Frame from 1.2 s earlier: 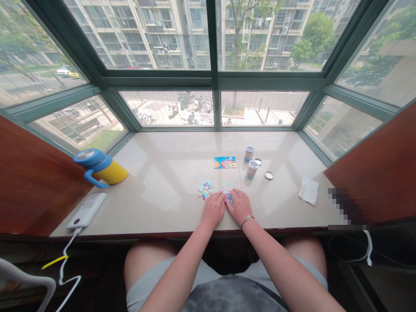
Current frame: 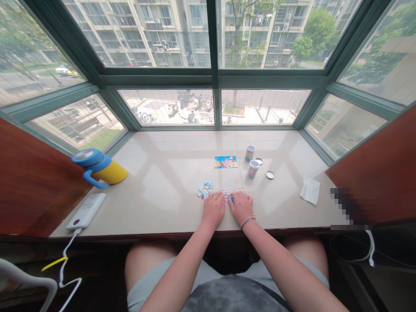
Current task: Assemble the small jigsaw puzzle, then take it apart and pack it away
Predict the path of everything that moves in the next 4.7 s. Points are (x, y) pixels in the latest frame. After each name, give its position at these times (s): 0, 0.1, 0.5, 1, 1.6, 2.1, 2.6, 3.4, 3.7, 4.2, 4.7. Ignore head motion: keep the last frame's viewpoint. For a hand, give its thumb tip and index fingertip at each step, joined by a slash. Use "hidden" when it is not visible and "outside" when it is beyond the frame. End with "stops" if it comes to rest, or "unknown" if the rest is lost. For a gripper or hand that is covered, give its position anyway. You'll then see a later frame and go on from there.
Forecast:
left hand: (223, 201)/(226, 195) (222, 201)/(226, 195) (223, 201)/(225, 196) (222, 200)/(223, 199) (220, 199)/(221, 191) (223, 196)/(222, 195) (218, 200)/(221, 200) (228, 205)/(232, 199) (229, 205)/(232, 202) stops
right hand: (231, 199)/(231, 195) (231, 199)/(230, 193) (228, 201)/(226, 193) (227, 202)/(225, 194) (228, 201)/(229, 192) (230, 199)/(231, 192) (246, 194)/(240, 185) (243, 199)/(242, 201) (238, 204)/(237, 206) stops

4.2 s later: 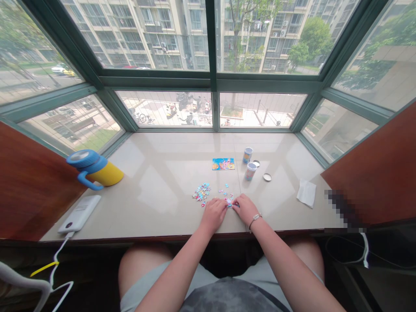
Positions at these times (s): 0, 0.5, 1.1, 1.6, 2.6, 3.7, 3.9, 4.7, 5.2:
left hand: (225, 208)/(229, 207) (225, 208)/(229, 206) (224, 204)/(226, 198) (222, 204)/(225, 203) (226, 207)/(224, 202) (219, 205)/(223, 200) (218, 204)/(222, 197) (222, 205)/(224, 199) (222, 206)/(224, 202)
right hand: (234, 206)/(234, 205) (233, 207)/(234, 205) (233, 204)/(232, 203) (231, 205)/(230, 204) (237, 208)/(237, 208) (234, 208)/(235, 204) (236, 205)/(234, 200) (233, 204)/(231, 200) (230, 206)/(229, 190)

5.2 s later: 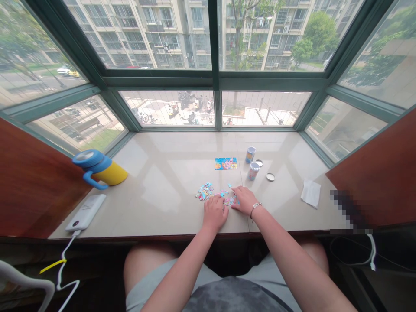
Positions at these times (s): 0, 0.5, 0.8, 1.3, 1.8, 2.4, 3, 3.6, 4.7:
right hand: (233, 206)/(232, 190) (232, 207)/(231, 188) (232, 205)/(231, 196) (236, 196)/(234, 194) (227, 197)/(226, 195) (230, 196)/(229, 197) (232, 204)/(233, 205) (227, 201)/(228, 203) (234, 194)/(234, 195)

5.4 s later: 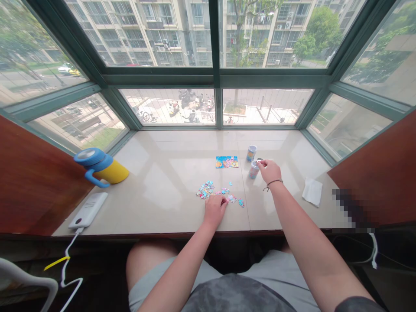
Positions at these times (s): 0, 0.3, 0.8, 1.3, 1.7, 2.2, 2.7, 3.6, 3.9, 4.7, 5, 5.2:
small pink jigsaw pieces: hidden hidden hidden hidden (226, 197) (225, 196) (256, 165) hidden hidden hidden hidden hidden
right hand: (259, 163)/(260, 165) (251, 170)/(250, 169) (229, 202)/(233, 197) (230, 199)/(230, 197) (230, 197)/(230, 197) (227, 197)/(228, 197) (257, 166)/(257, 168) (228, 198)/(226, 199) (230, 198)/(225, 198) (229, 199)/(228, 199) stops

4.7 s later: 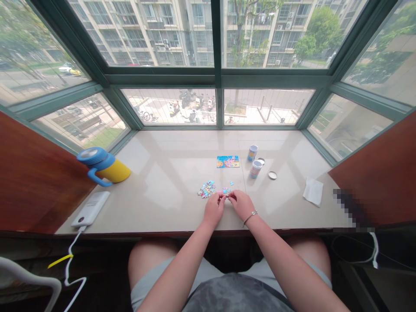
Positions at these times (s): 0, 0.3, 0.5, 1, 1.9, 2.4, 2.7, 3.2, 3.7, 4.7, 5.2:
small pink jigsaw pieces: (227, 196) (226, 197) (226, 196) (227, 198) (227, 197) (242, 179) (260, 160) hidden hidden hidden hidden
right hand: (230, 198)/(229, 198) (230, 198)/(230, 199) (229, 198)/(229, 199) (229, 199)/(230, 200) (228, 199)/(229, 197) (243, 181)/(243, 182) (261, 161)/(262, 161) (230, 200)/(233, 198) (230, 201)/(231, 200) (232, 204)/(234, 201) (232, 206)/(233, 205)

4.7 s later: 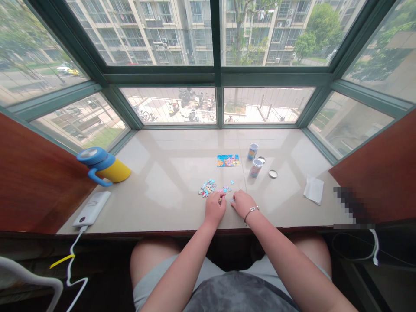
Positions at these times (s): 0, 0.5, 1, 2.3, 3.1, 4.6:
right hand: (233, 203)/(235, 200) (232, 204)/(234, 203) (232, 202)/(235, 202) (244, 200)/(245, 199) (246, 194)/(249, 196) (248, 202)/(250, 201)

